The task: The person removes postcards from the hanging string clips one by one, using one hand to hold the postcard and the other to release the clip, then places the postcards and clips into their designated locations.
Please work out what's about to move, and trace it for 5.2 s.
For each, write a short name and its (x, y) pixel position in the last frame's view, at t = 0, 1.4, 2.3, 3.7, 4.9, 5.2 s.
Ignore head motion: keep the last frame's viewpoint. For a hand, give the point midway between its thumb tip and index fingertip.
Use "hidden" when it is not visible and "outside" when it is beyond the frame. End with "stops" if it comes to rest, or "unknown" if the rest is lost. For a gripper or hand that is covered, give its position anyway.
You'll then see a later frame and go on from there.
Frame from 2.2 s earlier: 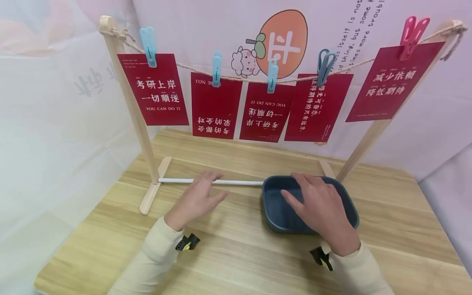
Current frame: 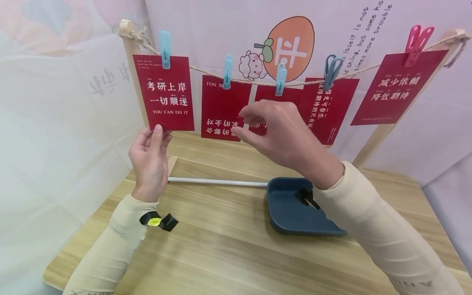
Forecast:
red "YOU CAN DO IT" postcard: (166, 94) (167, 93) (168, 93) (168, 91) (168, 104) (169, 107)
light blue clothespin: (165, 50) (165, 50) (166, 51) (171, 42) (191, 40) (202, 51)
left hand: (166, 126) (166, 124) (166, 124) (165, 122) (166, 134) (166, 136)
right hand: (241, 127) (193, 58) (170, 41) (171, 24) (193, 29) (201, 40)

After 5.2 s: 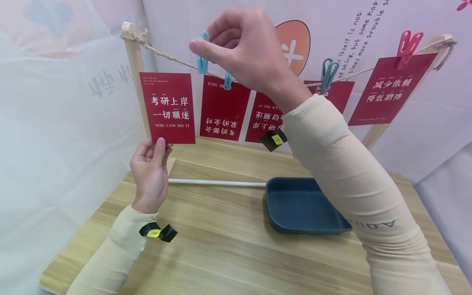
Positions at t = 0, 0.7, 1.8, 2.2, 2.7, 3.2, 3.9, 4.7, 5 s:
red "YOU CAN DO IT" postcard: (169, 109) (171, 113) (183, 130) (188, 141) (199, 158) (203, 171) (200, 183) (192, 193) (192, 199)
light blue clothespin: (203, 54) (223, 83) (261, 132) (270, 146) (278, 162) (282, 176) (286, 191) (282, 194) (281, 196)
left hand: (166, 138) (166, 140) (167, 147) (170, 154) (178, 163) (183, 172) (181, 180) (174, 186) (176, 190)
right hand: (203, 43) (225, 74) (264, 128) (272, 143) (279, 160) (283, 174) (287, 190) (284, 197) (285, 201)

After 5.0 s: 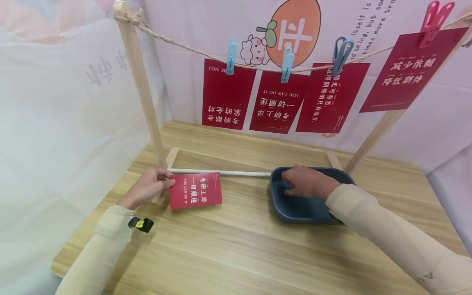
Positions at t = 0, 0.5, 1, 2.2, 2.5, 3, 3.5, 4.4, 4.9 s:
light blue clothespin: (287, 187) (287, 189) (286, 191) (291, 196) stops
left hand: (179, 181) (178, 182) (179, 183) (181, 178) (186, 176) (189, 171) (194, 163) (202, 147) (206, 135)
right hand: (291, 192) (292, 193) (290, 195) (293, 190) (291, 188) (290, 182) (285, 179) (282, 168) (279, 159)

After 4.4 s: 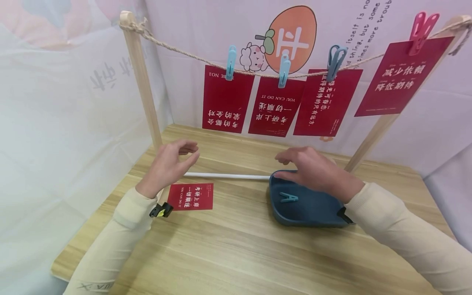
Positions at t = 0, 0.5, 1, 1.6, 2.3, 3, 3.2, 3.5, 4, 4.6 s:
left hand: (202, 150) (206, 138) (209, 129) (212, 126) stops
right hand: (281, 170) (277, 161) (273, 154) (271, 142) (266, 121) (256, 97) (253, 90) (249, 76) (243, 62) (233, 52)

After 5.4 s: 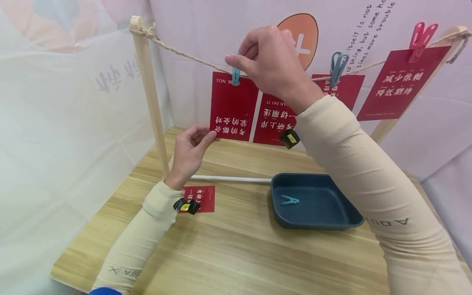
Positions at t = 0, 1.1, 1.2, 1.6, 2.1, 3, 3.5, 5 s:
red "TO BE NO.1" postcard: (234, 107) (236, 106) (236, 106) (234, 106) (232, 104) (228, 110) (227, 111) (225, 117)
light blue clothespin: (236, 71) (243, 58) (244, 56) (247, 53) (249, 54) (258, 85) (264, 97) (281, 137)
left hand: (220, 132) (220, 130) (220, 130) (218, 130) (217, 129) (214, 132) (213, 133) (210, 136)
right hand: (237, 57) (244, 40) (246, 38) (251, 37) (253, 44) (261, 78) (268, 90) (283, 134)

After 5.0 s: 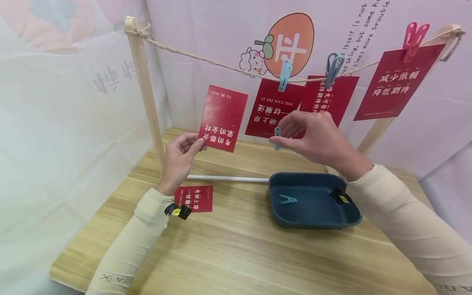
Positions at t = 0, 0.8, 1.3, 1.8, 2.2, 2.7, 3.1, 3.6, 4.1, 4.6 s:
red "TO BE NO.1" postcard: (223, 119) (223, 123) (223, 126) (224, 130) (225, 136) (228, 144) (229, 151) (234, 165) (235, 177) (236, 187)
light blue clothespin: (277, 138) (280, 155) (281, 162) (283, 168) (282, 175) (287, 181) (289, 186) (290, 189) (289, 190) (286, 190)
left hand: (208, 139) (208, 140) (207, 140) (207, 142) (209, 146) (209, 148) (209, 151) (215, 160) (219, 167) (221, 176)
right hand: (280, 136) (282, 154) (282, 159) (283, 167) (283, 175) (288, 181) (291, 185) (292, 191) (292, 192) (290, 194)

